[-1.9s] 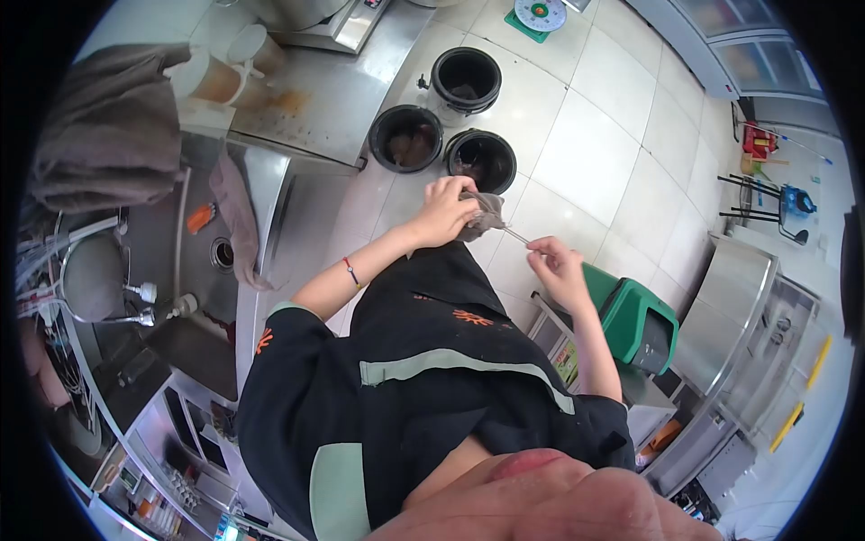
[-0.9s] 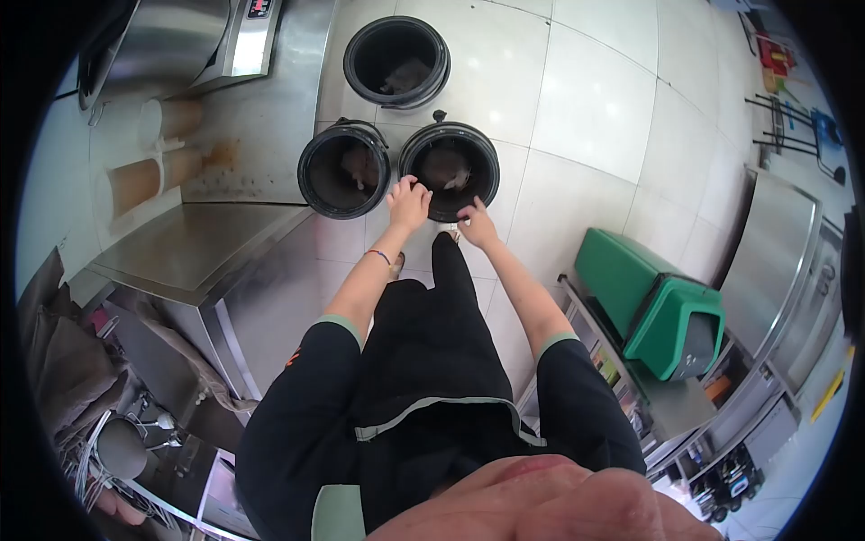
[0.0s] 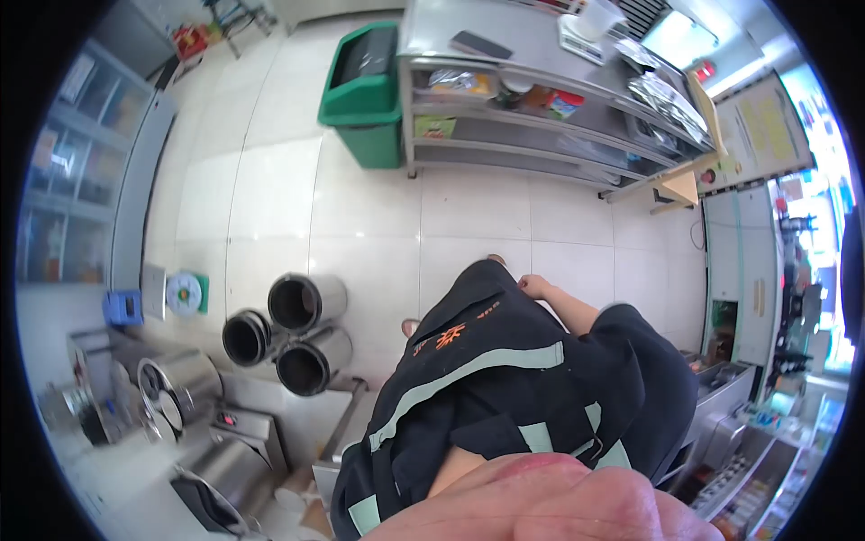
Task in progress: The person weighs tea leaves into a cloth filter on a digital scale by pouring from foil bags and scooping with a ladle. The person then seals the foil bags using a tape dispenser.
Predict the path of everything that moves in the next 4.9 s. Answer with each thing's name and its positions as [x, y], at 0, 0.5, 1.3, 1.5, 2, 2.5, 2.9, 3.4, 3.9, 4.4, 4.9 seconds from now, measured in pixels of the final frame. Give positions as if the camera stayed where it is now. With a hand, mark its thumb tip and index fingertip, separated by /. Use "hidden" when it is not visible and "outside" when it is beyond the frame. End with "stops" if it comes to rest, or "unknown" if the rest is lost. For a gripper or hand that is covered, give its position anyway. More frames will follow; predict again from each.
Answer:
small silver foil bag: [637, 55] [637, 55] [680, 60] [713, 71] [719, 91] [704, 26] stops
open brown cloth filter bag: hidden [675, 80] [675, 80] [675, 80] [672, 83] [693, 37] [681, 16] [680, 37] [672, 21] outside outside
left hand: [397, 372]/[395, 376] [540, 137]/[536, 133] [633, 48]/[631, 47] [658, 60]/[653, 59] [671, 67]/[666, 63] [696, 17]/[692, 14] outside [610, 71]/[605, 50] [609, 83]/[595, 51] [623, 24]/outside [604, 16]/[602, 8]
right hand: [516, 292]/[518, 289] [616, 213]/[618, 202] [707, 82]/[709, 81] [734, 94]/[734, 92] [701, 129]/[705, 122] [679, 69]/[693, 57] [687, 24]/[672, 17] [676, 20]/[677, 27] [671, 7]/[667, 10] outside outside

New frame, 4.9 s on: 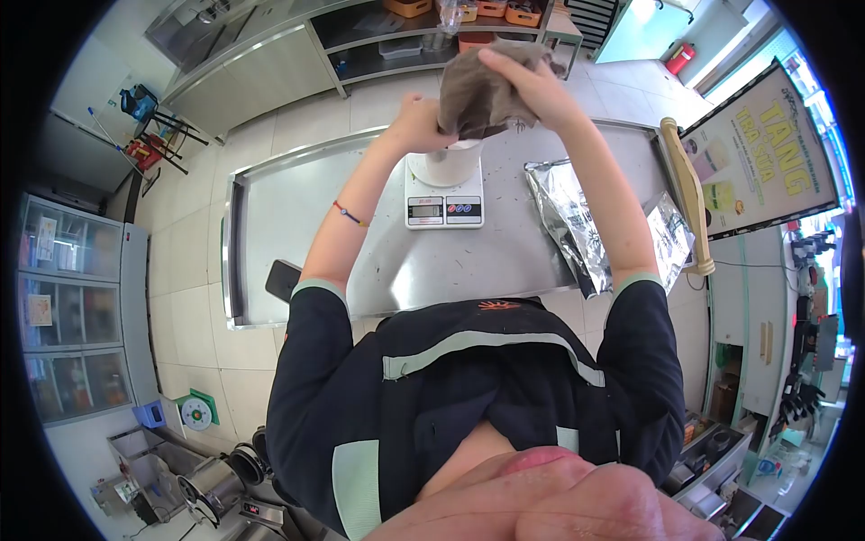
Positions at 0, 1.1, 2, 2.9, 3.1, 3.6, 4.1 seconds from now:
open brown cloth filter bag: [489, 89] [461, 112] [465, 108] [447, 120] [457, 105] [450, 136] [448, 115]
left hand: [455, 146]/[457, 118] [463, 95]/[447, 109] [469, 123]/[464, 92] [436, 108]/[432, 112] [413, 90]/[405, 100] [428, 114]/[430, 110] [401, 129]/[409, 113]
right hand: [480, 57]/[472, 62] [454, 87]/[447, 91] [452, 101]/[454, 110] [466, 97]/[456, 110] [495, 78]/[482, 90] [451, 117]/[436, 121] [477, 135]/[466, 101]

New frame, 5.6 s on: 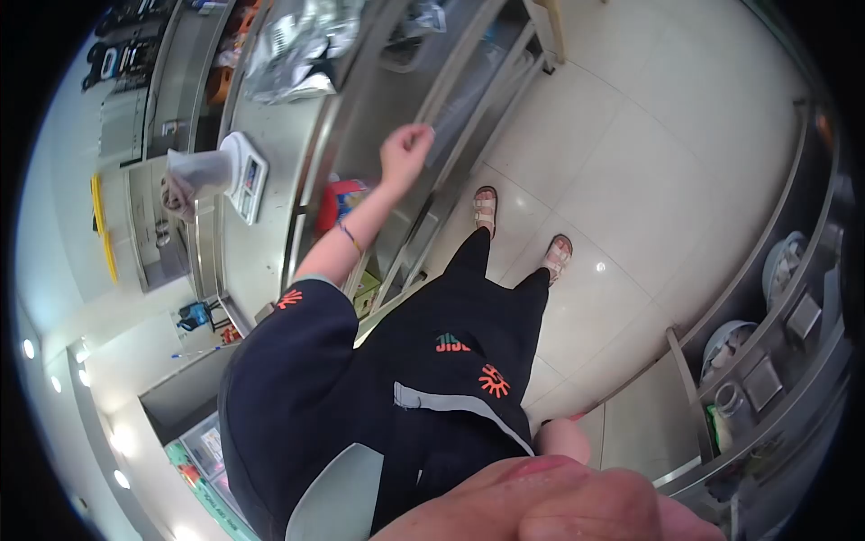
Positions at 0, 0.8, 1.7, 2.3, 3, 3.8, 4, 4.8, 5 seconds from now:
foil tea bag with green tape: hidden [446, 105] [204, 312] [166, 275] [194, 303] [207, 286] [212, 286] [202, 297] [219, 291]
left hand: [430, 134]/[427, 131] [443, 125]/[442, 120] [205, 369]/[200, 290] [165, 312]/[147, 274] [172, 283]/[179, 245] [209, 278]/[213, 254] [212, 285]/[206, 255] [217, 302]/[192, 279] [229, 295]/[208, 277]
right hand: [479, 433]/[493, 448] [496, 477]/[522, 474] [238, 345]/[253, 298] [161, 227]/[170, 242] [198, 307]/[187, 306] [194, 271]/[185, 279] [208, 275]/[200, 276] [188, 283]/[174, 252] [206, 272]/[206, 238]

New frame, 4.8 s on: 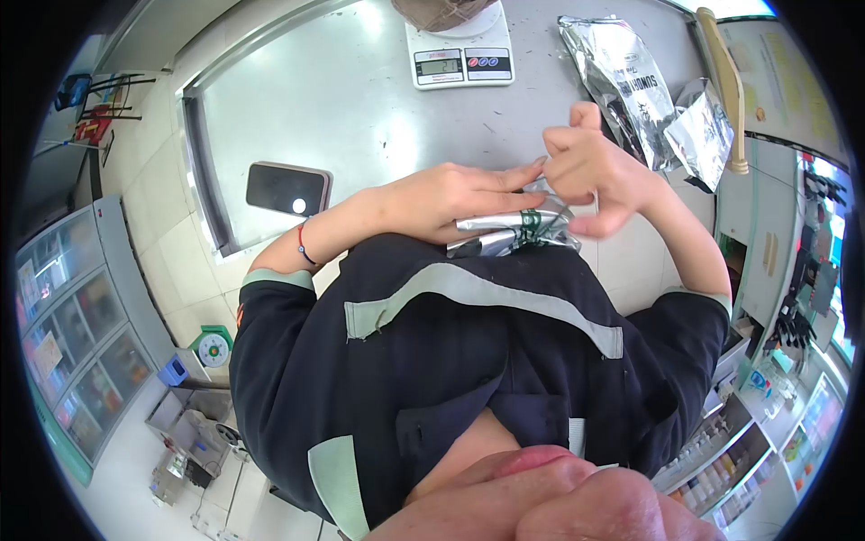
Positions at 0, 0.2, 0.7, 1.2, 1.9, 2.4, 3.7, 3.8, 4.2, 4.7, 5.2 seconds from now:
open brown cloth filter bag: [443, 12] [443, 12] [443, 12] [443, 12] [443, 12] [443, 12] [443, 12] [443, 12] [443, 12] [443, 12] outside
foil tea bag with green tape: [520, 225] [511, 220] [510, 213] [492, 171] [494, 138] [502, 172] [415, 185] [422, 188] [571, 120] [643, 14] outside
left hand: [488, 223]/[541, 201] [480, 214]/[521, 196] [483, 207]/[497, 192] [450, 164]/[460, 141] [455, 113]/[454, 110] [500, 188]/[540, 136] [419, 236]/[347, 189] [436, 234]/[346, 182] unknown
right hand: [573, 228]/[605, 196] [549, 209]/[585, 191] [556, 208]/[580, 218] [554, 185]/[549, 185] [536, 194]/[557, 202] [525, 215]/[537, 216] [491, 93]/[496, 68] [492, 88]/[497, 69] [550, 58]/[460, 80] [687, 50]/[647, 10] outside

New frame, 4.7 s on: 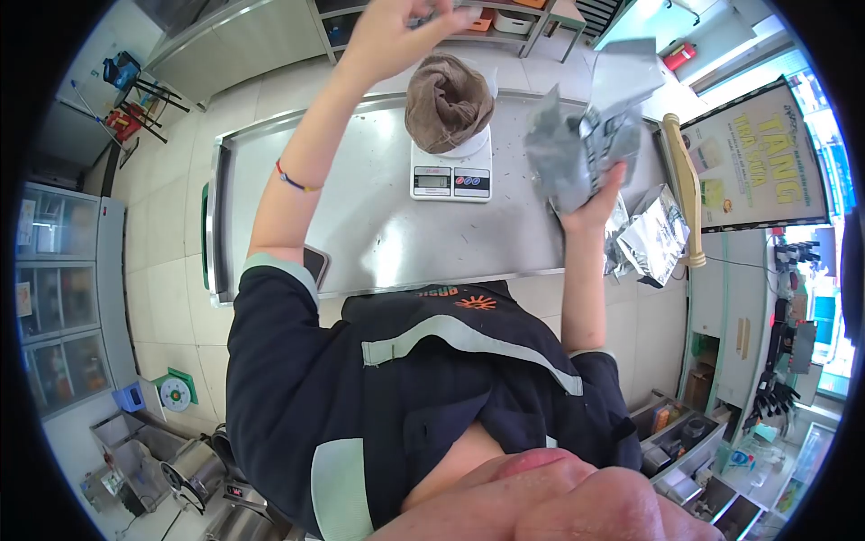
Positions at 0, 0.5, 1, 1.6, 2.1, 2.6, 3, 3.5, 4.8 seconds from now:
foil tea bag with green tape: [589, 138] [561, 66] [549, 53] [535, 59] [526, 42] [506, 46] [536, 69] [533, 141] [477, 221]
left hand: [479, 29]/[446, 23] [447, 74]/[454, 56] [452, 70]/[461, 48] [426, 80]/[448, 62] [433, 78]/[458, 53] [437, 87]/[456, 65] [451, 86]/[465, 57] [520, 127]/[515, 88] [462, 235]/[468, 220]
right hand: [622, 163]/[595, 134] [605, 93]/[621, 81] [596, 67]/[614, 55] [574, 64]/[597, 51] [562, 49]/[592, 15] [549, 51]/[574, 5] [586, 78]/[584, 76] [562, 166]/[527, 144] [497, 236]/[504, 246]

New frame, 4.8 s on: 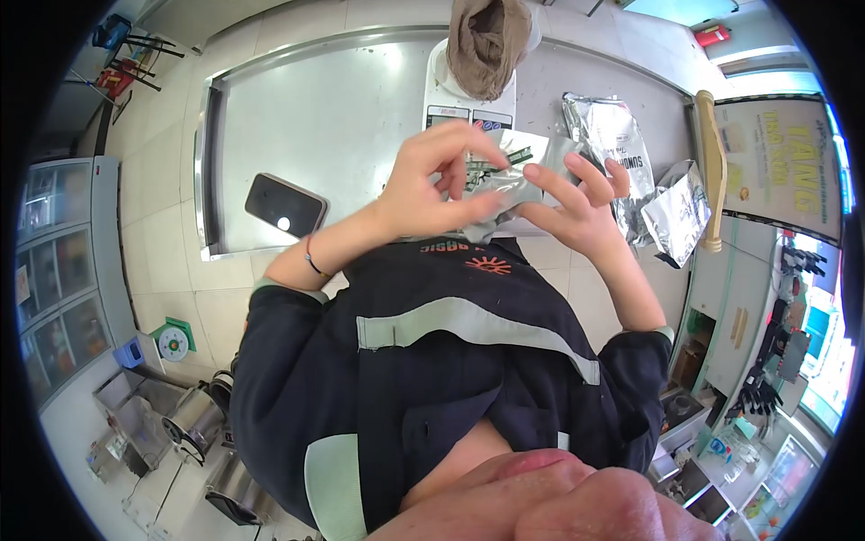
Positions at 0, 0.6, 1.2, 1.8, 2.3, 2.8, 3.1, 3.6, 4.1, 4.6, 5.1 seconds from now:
open brown cloth filter bag: [487, 46] [487, 46] [487, 46] [487, 46] [487, 46] [487, 46] [488, 48] [504, 39] stops
foil tea bag with green tape: [506, 179] [516, 199] [524, 221] [535, 232] [621, 261] [675, 72] [689, 41] [599, 20] [593, 13] [597, 8] [610, 5]
left hand: [489, 195]/[496, 177] [464, 191]/[456, 190] [460, 202]/[476, 191] [461, 185]/[481, 183] [535, 185]/[565, 191] outside [468, 8]/[481, 18] outside outside [479, 0]/outside [474, 3]/outside
right hand: [525, 196]/[532, 209] [539, 242]/[539, 246] [539, 271]/[545, 279] [545, 289]/[541, 295] [611, 201]/[591, 170] [712, 148]/[691, 100] [707, 103]/[656, 51] [666, 67]/[638, 45] [665, 26]/[651, 24] outside/[650, 3] outside

